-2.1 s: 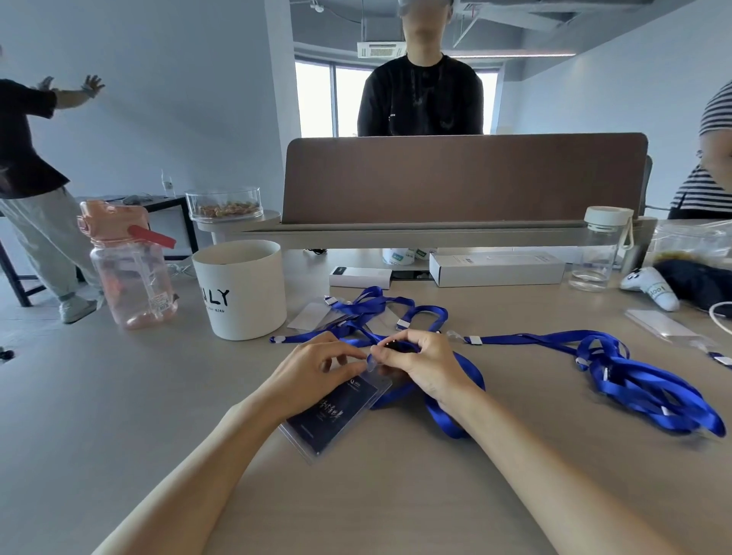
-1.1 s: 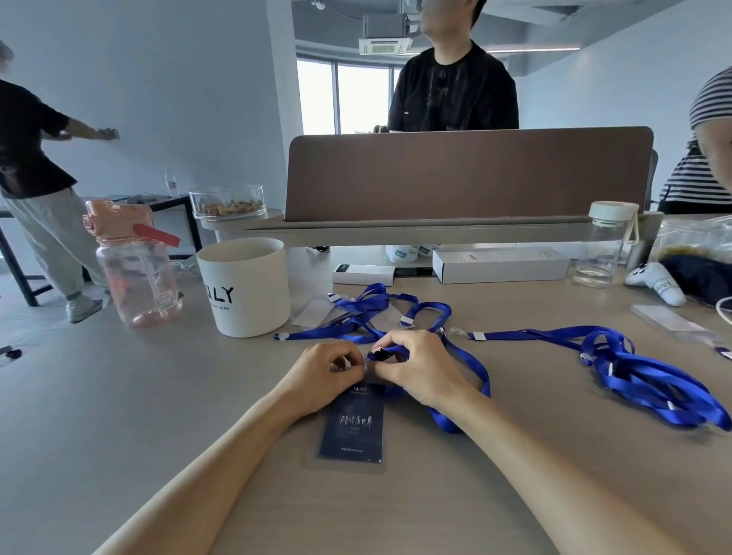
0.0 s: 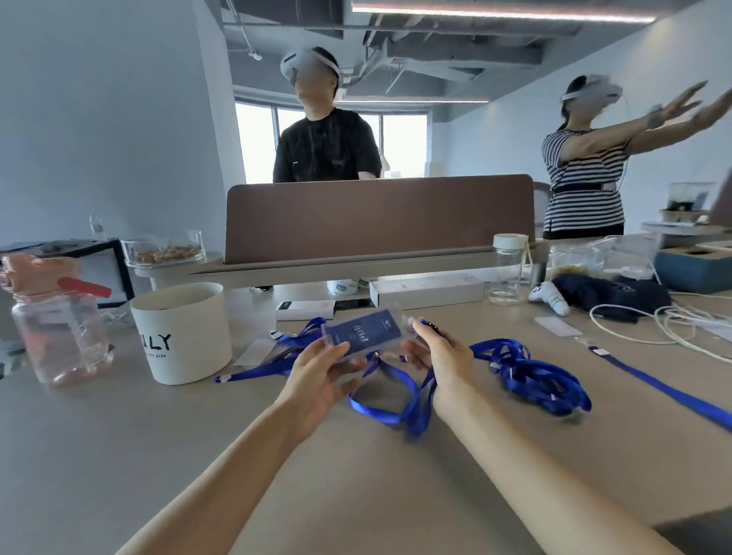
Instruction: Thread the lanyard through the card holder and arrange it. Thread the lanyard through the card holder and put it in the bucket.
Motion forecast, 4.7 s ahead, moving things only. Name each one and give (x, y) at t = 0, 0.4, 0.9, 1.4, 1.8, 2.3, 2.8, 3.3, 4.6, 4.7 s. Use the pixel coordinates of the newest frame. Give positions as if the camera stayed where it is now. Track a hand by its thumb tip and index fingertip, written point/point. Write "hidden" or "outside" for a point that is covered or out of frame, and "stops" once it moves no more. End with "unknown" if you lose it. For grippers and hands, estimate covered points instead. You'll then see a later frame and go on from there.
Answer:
dark blue card in clear holder: (364, 333) (542, 342) (573, 348) (528, 333) (514, 324) (508, 328) stops
blue lanyard: (400, 400) (512, 407) (522, 430) (500, 403) (527, 385) (617, 406) (689, 433) (684, 430) hidden hidden
blue lanyard: (361, 344) (361, 344) (361, 344) (361, 344) (361, 344) hidden hidden hidden (330, 353) (331, 354)
left hand: (351, 345)/(352, 339) (536, 338)/(511, 319) (545, 360)/(538, 342) (517, 335)/(516, 333) (514, 331)/(511, 323) (563, 346)/(561, 340) (610, 380)/(579, 368) (641, 397)/(621, 385) (252, 393)/(257, 365) (262, 392)/(270, 353)
right hand: (410, 324)/(413, 327) (587, 332)/(570, 335) (593, 361)/(598, 384) (548, 341)/(564, 363) (585, 358)/(574, 376) (647, 397)/(666, 425) outside outside (324, 375)/(328, 371) (319, 377)/(322, 379)

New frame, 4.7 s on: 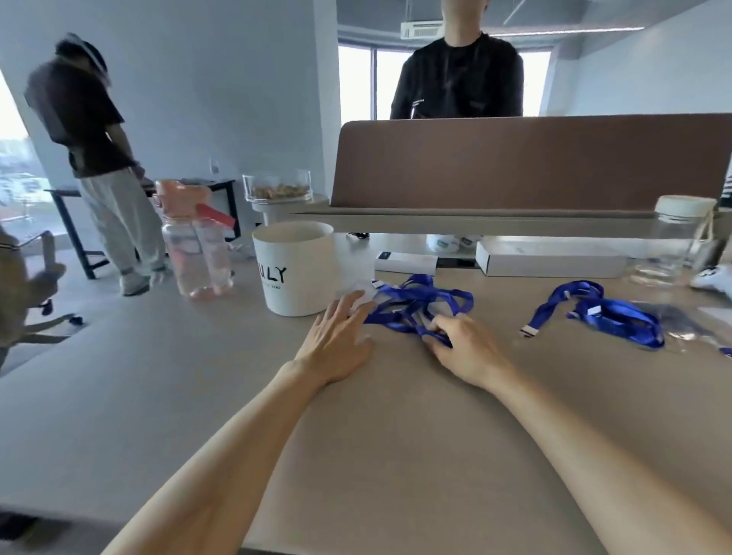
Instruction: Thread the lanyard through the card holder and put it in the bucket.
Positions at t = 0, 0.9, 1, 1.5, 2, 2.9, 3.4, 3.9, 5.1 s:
white card in clear holder: (440, 309) (431, 324) (430, 329) (442, 335) (435, 329) (420, 316) (407, 295) (399, 296) hidden
blue lanyard: (437, 311) (457, 350) (457, 352) (488, 374) (447, 350) (440, 356) (439, 359) (438, 360) (476, 363)
left hand: (368, 338)/(377, 301) (410, 344)/(438, 344) (405, 346)/(437, 352) (391, 327)/(389, 320) (409, 351)/(427, 311) (395, 315)/(412, 305) (413, 320)/(405, 325) (416, 324)/(400, 333) (406, 313)/(412, 311)
right hand: (426, 333)/(429, 336) (440, 328)/(439, 304) (437, 341)/(425, 316) (438, 360)/(443, 350) (448, 325)/(425, 326) (434, 313)/(428, 316) (435, 304)/(428, 323) (422, 316)/(421, 332) (443, 318)/(446, 325)

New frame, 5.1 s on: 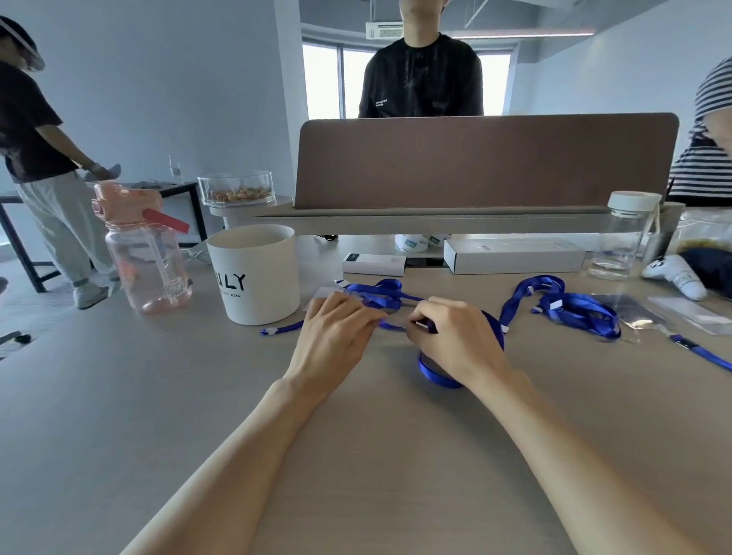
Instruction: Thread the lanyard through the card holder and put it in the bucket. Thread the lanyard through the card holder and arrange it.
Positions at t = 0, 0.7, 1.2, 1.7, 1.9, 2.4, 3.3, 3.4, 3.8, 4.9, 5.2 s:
white card in clear holder: hidden (354, 334) (335, 340) stops
blue lanyard: (446, 364) (443, 349) (431, 360) (388, 325) (388, 324) (406, 359) (386, 333) (384, 310) (253, 186) hidden hidden
blue lanyard: (531, 288) (531, 288) (531, 288) (531, 288) (531, 288) (531, 288) (531, 288) (531, 288) (531, 288) (535, 313) (515, 320)
left hand: (372, 317)/(379, 315) (361, 341)/(376, 310) (416, 340)/(418, 336) (368, 319)/(382, 325) (348, 309)/(357, 309) (428, 378)/(425, 350) (388, 340)/(383, 327) (368, 320)/(367, 318) (237, 194)/(232, 189) (509, 300)/(509, 311) (516, 325)/(529, 320)
right hand: (411, 321)/(413, 328) (435, 274)/(426, 279) (451, 269)/(445, 268) (445, 277)/(442, 280) (437, 283)/(430, 285) (446, 273)/(441, 276) (408, 339)/(407, 337) (405, 308)/(396, 307) (264, 192)/(262, 201) (571, 354)/(537, 354) (529, 346)/(544, 350)

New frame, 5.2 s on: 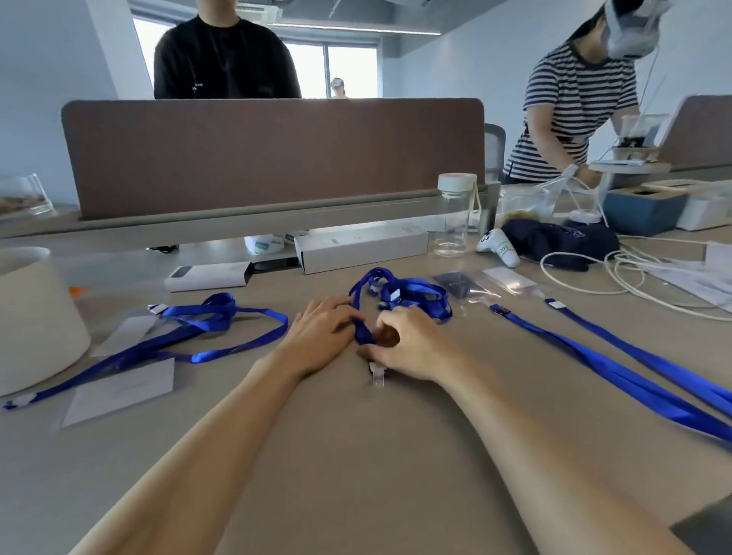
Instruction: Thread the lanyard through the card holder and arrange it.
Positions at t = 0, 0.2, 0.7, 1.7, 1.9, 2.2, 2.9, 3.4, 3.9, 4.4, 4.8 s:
blue lanyard: (364, 315) (368, 320) (318, 296) (105, 377) (42, 399) (41, 394) outside outside outside outside outside
left hand: (353, 324)/(368, 315) (354, 322)/(344, 320) (252, 329)/(268, 320) (29, 397)/(42, 365) (96, 378)/(128, 361) (3, 376)/(25, 384) (113, 394)/(131, 375) (93, 396)/(95, 389) (95, 401)/(105, 380) (93, 398)/(122, 348) (95, 374)/(107, 387)
right hand: (361, 346)/(377, 346) (404, 324)/(404, 326) (419, 304)/(409, 296) (126, 384)/(83, 395) (147, 374)/(121, 367) (130, 383)/(132, 364) (140, 382)/(129, 371) (128, 383)/(133, 359) (163, 368)/(159, 350) (162, 369)/(154, 352) (163, 395)/(154, 354)

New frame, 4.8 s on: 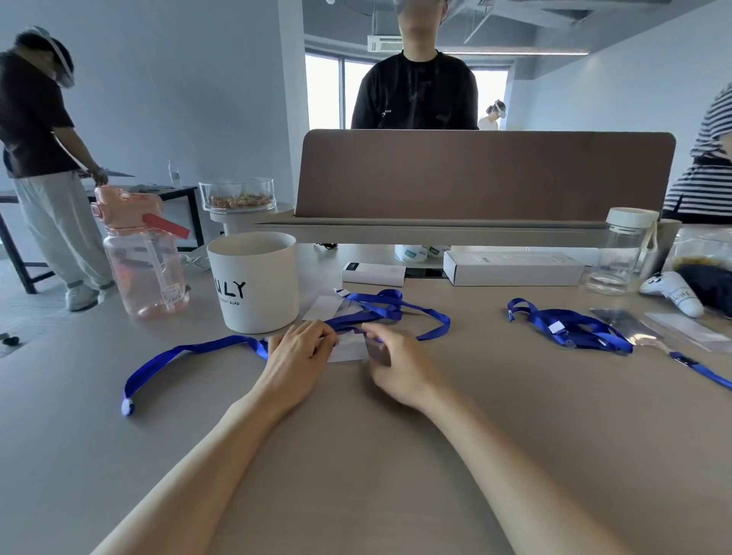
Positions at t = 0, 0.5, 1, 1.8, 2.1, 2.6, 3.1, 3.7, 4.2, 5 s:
white card in clear holder: (348, 348) (356, 356) (359, 363) (408, 316) (406, 307) (394, 316) (383, 325) (382, 331) (370, 329) (372, 321)
blue lanyard: (229, 342) (218, 343) (214, 347) (210, 347) (210, 347) (207, 345) (204, 344) (202, 343) (198, 346) (196, 347)
left hand: (329, 333)/(335, 344) (328, 340)/(334, 339) (324, 334)/(339, 334) (337, 337)/(351, 331) (331, 346)/(350, 335) (324, 345)/(333, 331) (322, 341)/(325, 329) (307, 372)/(309, 368) (315, 336)/(322, 335) (314, 338)/(317, 334)
right hand: (368, 360)/(360, 327) (350, 367)/(370, 331) (342, 379)/(359, 342) (413, 311)/(415, 304) (403, 307)/(409, 294) (384, 314)/(391, 299) (373, 320)/(378, 339) (374, 325)/(381, 350) (366, 327)/(373, 356) (370, 321)/(368, 347)

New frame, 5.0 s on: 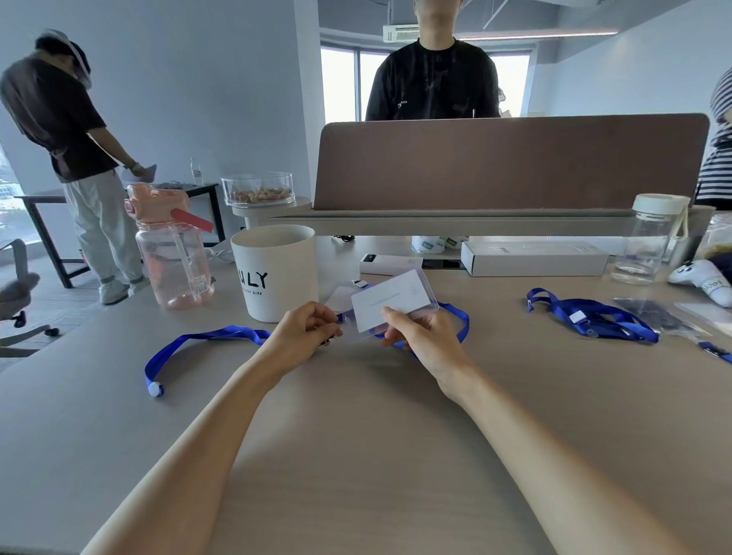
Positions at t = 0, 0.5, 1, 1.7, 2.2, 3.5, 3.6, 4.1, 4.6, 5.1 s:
white card in clear holder: (390, 301) (386, 302) (394, 325) (376, 331) (385, 336) (397, 321) (393, 289) (532, 248) outside (707, 362)
blue lanyard: (223, 333) (222, 333) (223, 335) (224, 337) (228, 336) (220, 345) (216, 353) (427, 377) (524, 405) (638, 393)
left hand: (334, 325)/(336, 321) (346, 312)/(335, 313) (349, 326)/(341, 322) (357, 333)/(351, 327) (351, 340)/(350, 328) (353, 328)/(340, 327) (359, 319)/(343, 317) (511, 298)/(493, 291) (702, 389)/(688, 384) (642, 334)/(661, 312)
right hand: (387, 308)/(386, 333) (382, 315)/(382, 342) (413, 309)/(441, 280) (370, 344)/(359, 332) (371, 352)/(355, 340) (363, 349)/(384, 380) (378, 333)/(376, 346) (537, 302)/(532, 297) outside outside

